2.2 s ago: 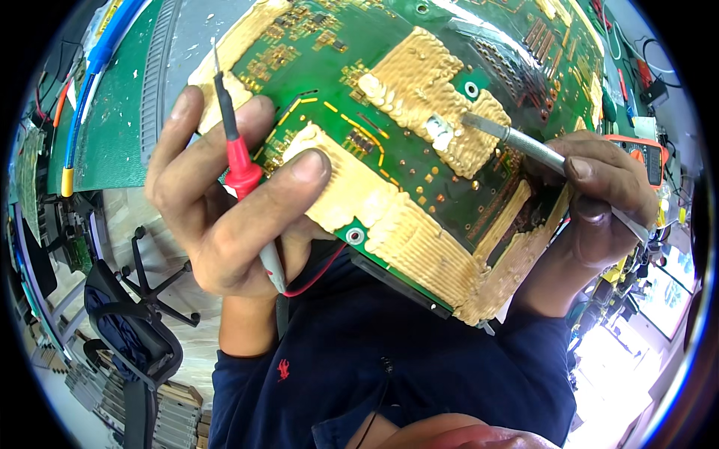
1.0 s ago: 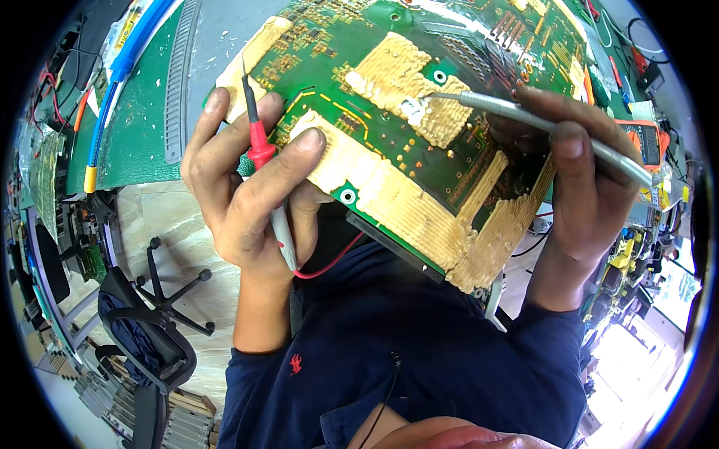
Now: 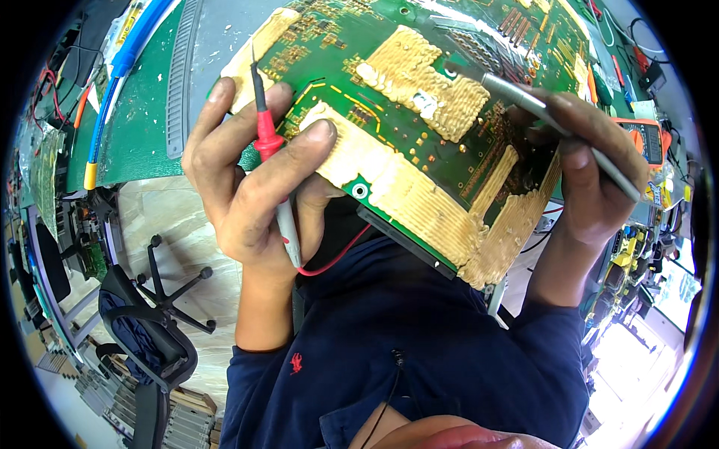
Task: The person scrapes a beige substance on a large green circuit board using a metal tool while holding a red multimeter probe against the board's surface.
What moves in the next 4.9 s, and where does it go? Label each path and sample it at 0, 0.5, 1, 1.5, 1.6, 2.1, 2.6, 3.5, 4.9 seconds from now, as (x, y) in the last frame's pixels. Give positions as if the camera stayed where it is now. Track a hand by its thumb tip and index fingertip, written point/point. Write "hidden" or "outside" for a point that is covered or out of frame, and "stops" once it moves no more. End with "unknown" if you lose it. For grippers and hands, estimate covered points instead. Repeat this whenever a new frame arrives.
red multimeter probe: (268, 144) (271, 141) (276, 138) (281, 133) (281, 134) (276, 135) (273, 138) stops
metal scraping knife: (548, 116) (527, 67) (469, 67) (572, 57) (572, 87) (612, 80) (554, 86) (543, 70) (546, 92)
right hand: (577, 151)/(555, 96) (458, 99)/(471, 59) (458, 94)/(438, 71) (520, 74)/(509, 36) (525, 151)/(515, 112) (651, 135)/(573, 14) (571, 95)/(542, 64) (568, 72)/(521, 50) (570, 94)/(533, 63)

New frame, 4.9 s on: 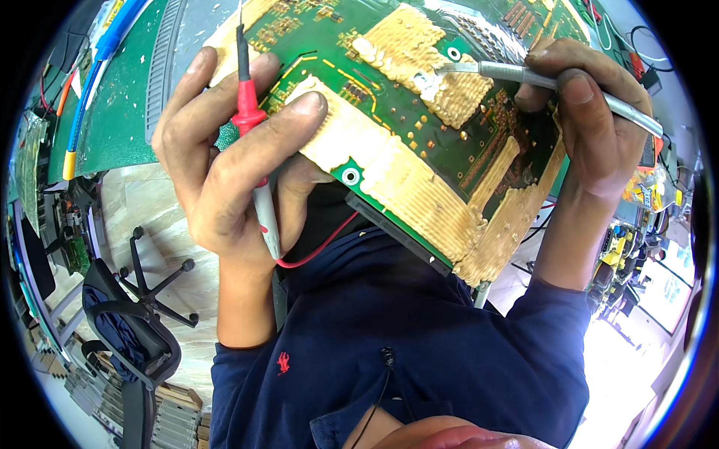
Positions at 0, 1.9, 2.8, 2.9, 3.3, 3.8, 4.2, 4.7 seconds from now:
metal scraping knife: (553, 84) (560, 73) (558, 67) (559, 73) (552, 73) (551, 75) stops
right hand: (578, 87)/(540, 54) (587, 81)/(546, 52) (592, 76)/(539, 44) (591, 76)/(540, 48) (585, 80)/(534, 45) (582, 91)/(528, 44) (584, 85)/(526, 47) (579, 81)/(535, 56)

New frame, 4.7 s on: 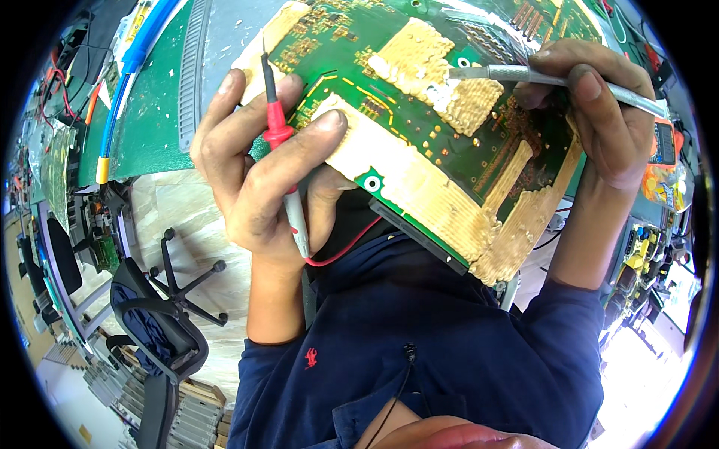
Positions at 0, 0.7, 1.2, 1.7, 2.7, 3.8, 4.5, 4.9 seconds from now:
metal scraping knife: (559, 81) (558, 77) (554, 77) (553, 79) (555, 86) (553, 82) (546, 86) (548, 85)
left hand: (352, 162)/(323, 119) (347, 163)/(323, 115) (347, 159)/(324, 116) (348, 159)/(327, 117) (347, 162)/(324, 123) (345, 155)/(319, 129) (341, 151)/(323, 127) (351, 154)/(328, 126)
right hand: (585, 80)/(542, 58) (579, 87)/(531, 57) (583, 84)/(533, 58) (579, 90)/(536, 62) (578, 100)/(527, 57) (592, 98)/(535, 55) (580, 102)/(535, 71) (582, 93)/(539, 68)

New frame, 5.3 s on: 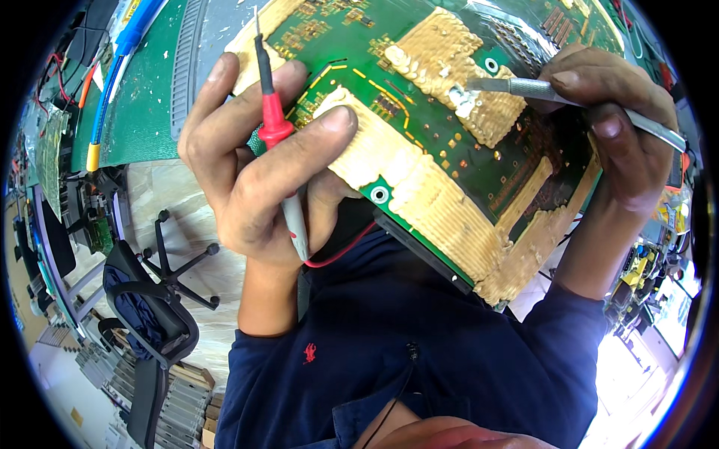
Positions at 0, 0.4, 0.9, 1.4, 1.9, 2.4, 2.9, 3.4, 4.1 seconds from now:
metal scraping knife: (580, 101) (584, 80) (588, 92) (586, 102) (590, 126) (597, 134) (584, 172) (585, 64) (593, 117)
left hand: (358, 155)/(333, 122) (348, 158)/(328, 113) (356, 167)/(327, 111) (354, 167)/(330, 115) (359, 164)/(330, 113) (358, 161)/(327, 109) stops
right hand: (607, 125)/(559, 77) (617, 89)/(549, 50) (614, 100)/(561, 54) (604, 122)/(565, 81) (586, 152)/(555, 89) (598, 135)/(579, 90) (567, 165)/(555, 110) (595, 23)/(548, 36) (618, 138)/(571, 84)

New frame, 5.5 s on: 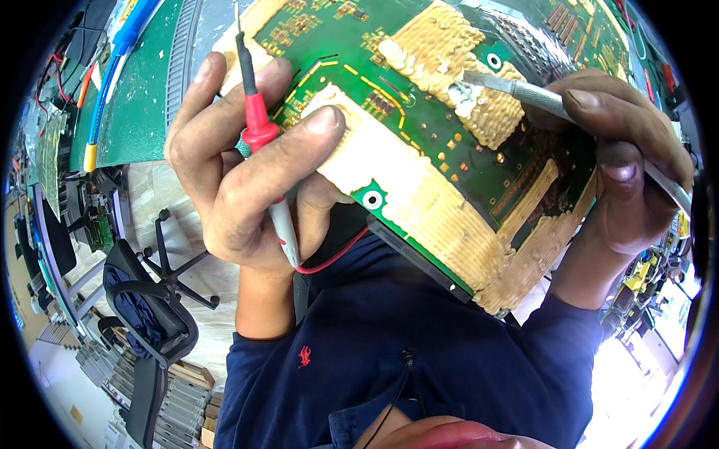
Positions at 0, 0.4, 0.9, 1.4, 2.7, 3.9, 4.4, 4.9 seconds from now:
metal scraping knife: (584, 118) (593, 100) (591, 95) (571, 45) (571, 40) stops
left hand: (338, 145)/(323, 120) (341, 153)/(324, 120) (344, 161)/(320, 116) (339, 160)/(321, 112) (357, 158)/(324, 113) (347, 169)/(315, 109) (346, 168)/(318, 111) unknown
right hand: (616, 172)/(573, 98) (640, 150)/(586, 79) (616, 112)/(560, 56) (601, 37)/(549, 19) (611, 18)/(559, 12) (610, 17)/(545, 2) (605, 28)/(551, 11) (605, 22)/(547, 11)

